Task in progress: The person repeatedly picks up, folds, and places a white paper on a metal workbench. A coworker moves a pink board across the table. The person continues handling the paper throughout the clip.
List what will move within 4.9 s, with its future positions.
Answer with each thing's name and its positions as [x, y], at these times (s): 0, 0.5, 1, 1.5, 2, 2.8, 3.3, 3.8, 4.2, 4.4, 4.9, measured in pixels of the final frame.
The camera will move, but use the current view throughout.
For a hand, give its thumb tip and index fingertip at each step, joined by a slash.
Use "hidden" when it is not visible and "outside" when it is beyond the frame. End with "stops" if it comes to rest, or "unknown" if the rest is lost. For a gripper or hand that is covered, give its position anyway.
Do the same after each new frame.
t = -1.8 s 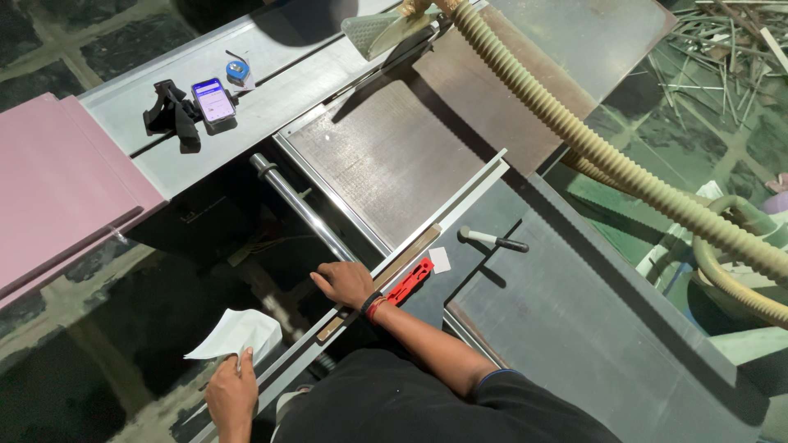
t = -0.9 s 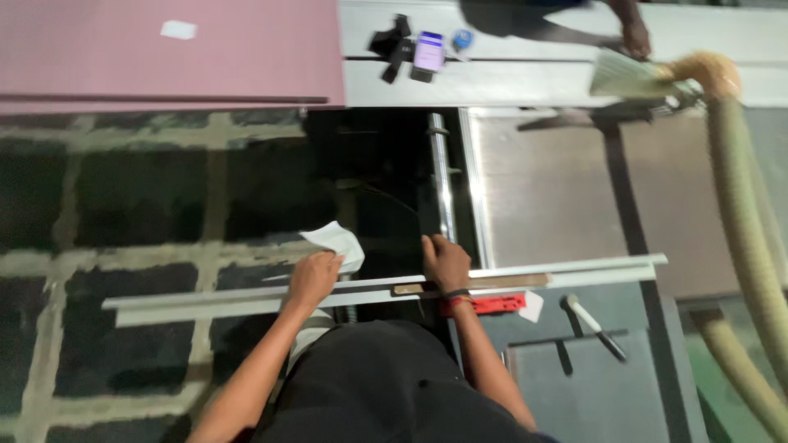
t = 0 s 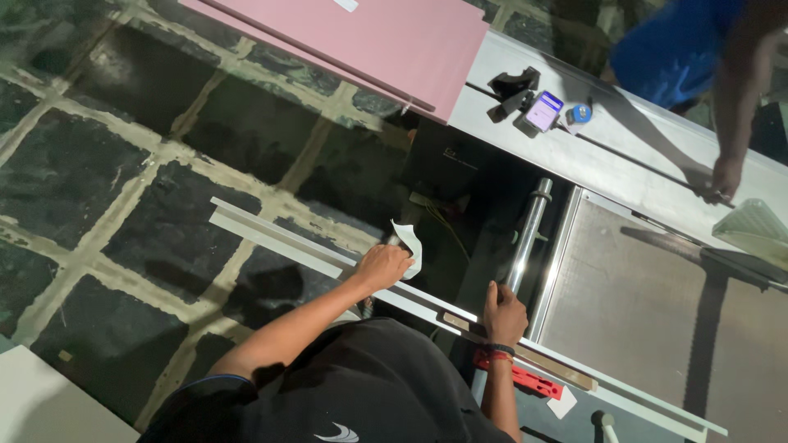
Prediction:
white paper sheet: [409, 249] [407, 247] [407, 248] [409, 248] [405, 249] [408, 249] [405, 251] [400, 254] [397, 250] [401, 259] [391, 255]
left hand: [412, 259]/[401, 265] [412, 258]/[401, 265] [413, 259]/[402, 264] [414, 258]/[404, 263] [413, 257]/[404, 262] [414, 257]/[405, 261] [412, 257]/[403, 261] [408, 263]/[399, 267] [411, 262]/[400, 269] [410, 267]/[401, 269] [398, 261]/[383, 264]
right hand: [493, 282]/[496, 288] [493, 281]/[496, 289] [493, 281]/[497, 288] [494, 281]/[497, 289] [493, 281]/[496, 288] [494, 281]/[497, 290] [492, 281]/[495, 290] [490, 282]/[495, 288] [490, 287]/[497, 292] [488, 291]/[494, 296] [480, 282]/[481, 293]

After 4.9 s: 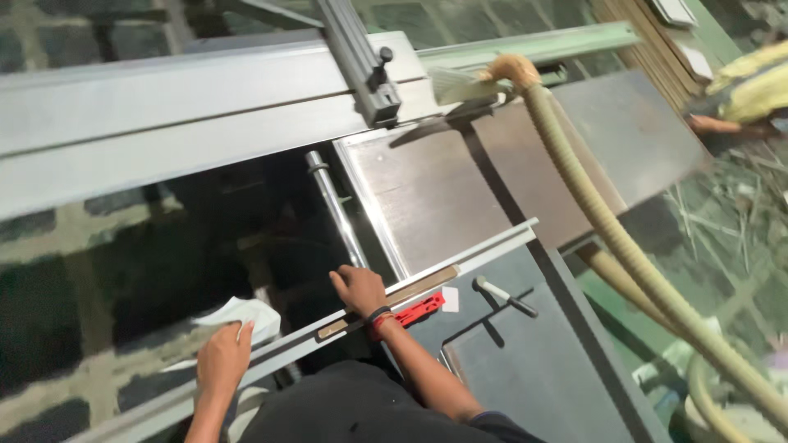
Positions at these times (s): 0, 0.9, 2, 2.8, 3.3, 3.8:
white paper sheet: [240, 324] [248, 315] [255, 313] [266, 300] [267, 311] [273, 312]
left hand: [250, 323]/[241, 337] [251, 328]/[242, 336] [259, 322]/[248, 341] [235, 317]/[204, 285] [229, 332]/[188, 305] [230, 327]/[203, 304]
right hand: [332, 274]/[342, 281] [338, 279]/[346, 285] [338, 283]/[346, 285] [314, 291]/[306, 268] [307, 298]/[307, 291] [310, 292]/[313, 285]

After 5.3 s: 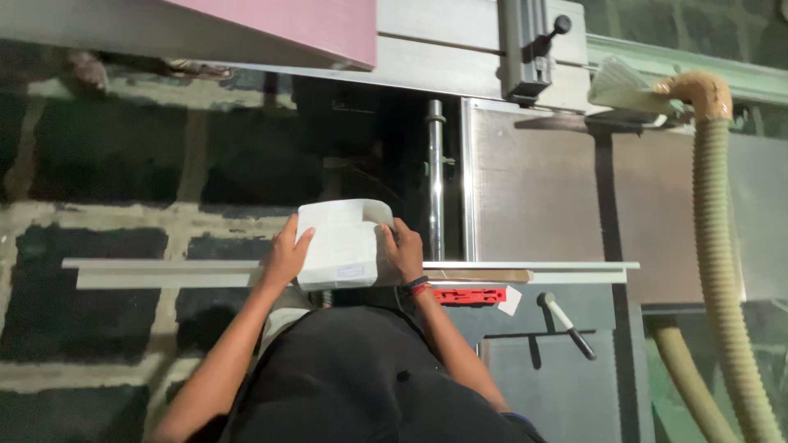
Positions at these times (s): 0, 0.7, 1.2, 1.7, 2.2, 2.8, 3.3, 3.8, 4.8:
left hand: [312, 228]/[304, 221] [309, 233]/[299, 234] [309, 233]/[298, 237] [310, 232]/[300, 234] [309, 232]/[299, 234] stops

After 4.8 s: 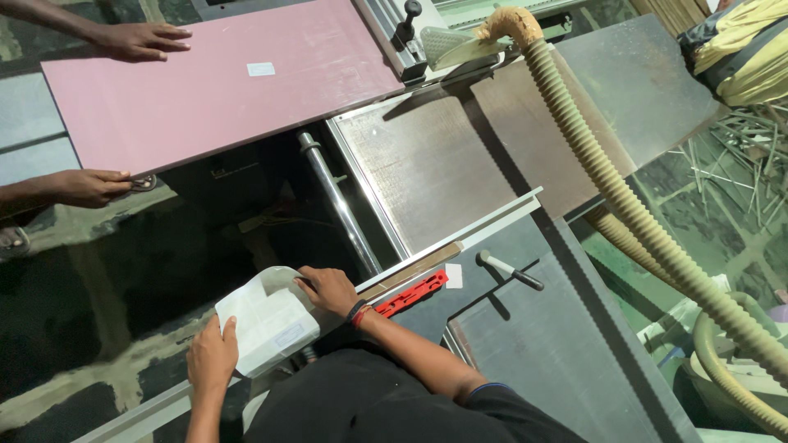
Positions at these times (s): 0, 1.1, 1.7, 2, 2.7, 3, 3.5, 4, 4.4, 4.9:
left hand: [230, 320]/[224, 325] [229, 324]/[226, 336] [228, 323]/[222, 332] [229, 324]/[224, 334] [229, 326]/[225, 340] [229, 327]/[225, 341] [230, 321]/[230, 343] [227, 323]/[229, 337] [226, 320]/[226, 337] [226, 320]/[225, 331]
right hand: [296, 281]/[301, 277] [296, 284]/[301, 281] [295, 283]/[300, 279] [296, 285]/[301, 281] [295, 285]/[300, 282] [295, 285]/[300, 281] [301, 275]/[306, 275] [306, 269]/[306, 268] [304, 272]/[306, 270] [306, 268]/[310, 249]

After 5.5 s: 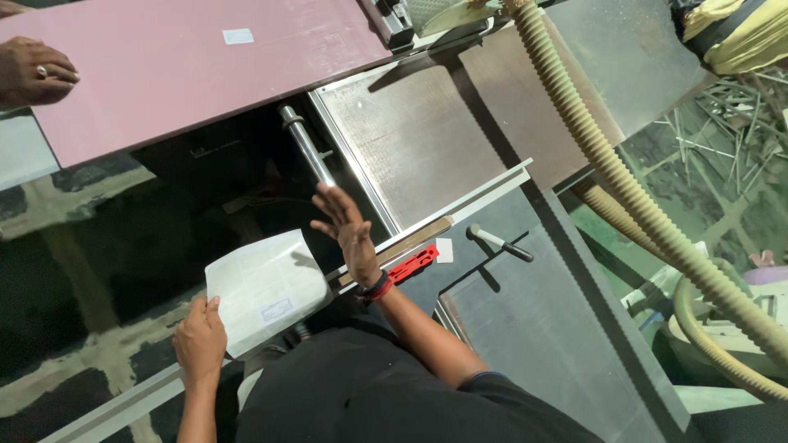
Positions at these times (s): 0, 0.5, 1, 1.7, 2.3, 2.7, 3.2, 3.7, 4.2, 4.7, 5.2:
left hand: [214, 300]/[214, 311] [215, 300]/[216, 309] [216, 301]/[217, 312] [217, 300]/[217, 309] [212, 301]/[213, 312] [219, 287]/[219, 294] [222, 285]/[217, 297] [219, 296]/[218, 304] [220, 301]/[218, 310] [219, 302]/[216, 309] [219, 305]/[218, 316]
right hand: [367, 226]/[335, 185] [362, 205]/[357, 204] [352, 209]/[344, 212] [316, 229]/[318, 231] [307, 233]/[310, 236] [312, 230]/[316, 228] [315, 227]/[319, 228] [313, 234]/[316, 234] [311, 235]/[314, 237] stops

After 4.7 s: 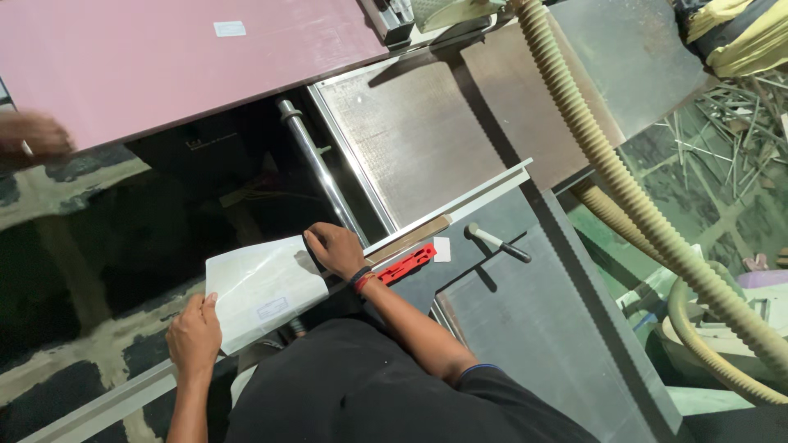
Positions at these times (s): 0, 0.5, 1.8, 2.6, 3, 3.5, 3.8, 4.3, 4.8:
white paper sheet: [264, 290] [262, 293] [263, 292] [263, 293] [262, 294] [266, 296] [285, 281] [465, 149] [463, 130]
left hand: [211, 297]/[208, 304] [211, 300]/[209, 311] [210, 301]/[210, 311] [211, 302]/[209, 311] [210, 302]/[209, 311] [212, 301]/[213, 313] [216, 302]/[220, 289] [255, 276]/[242, 266] [255, 270]/[243, 277]
right hand: [306, 233]/[310, 235] [306, 235]/[310, 237] [308, 234]/[311, 237] [309, 235]/[307, 235] [422, 173]/[430, 126] [380, 181]/[395, 136] [337, 242]/[343, 208] [498, 166]/[495, 157] [507, 154]/[509, 159]

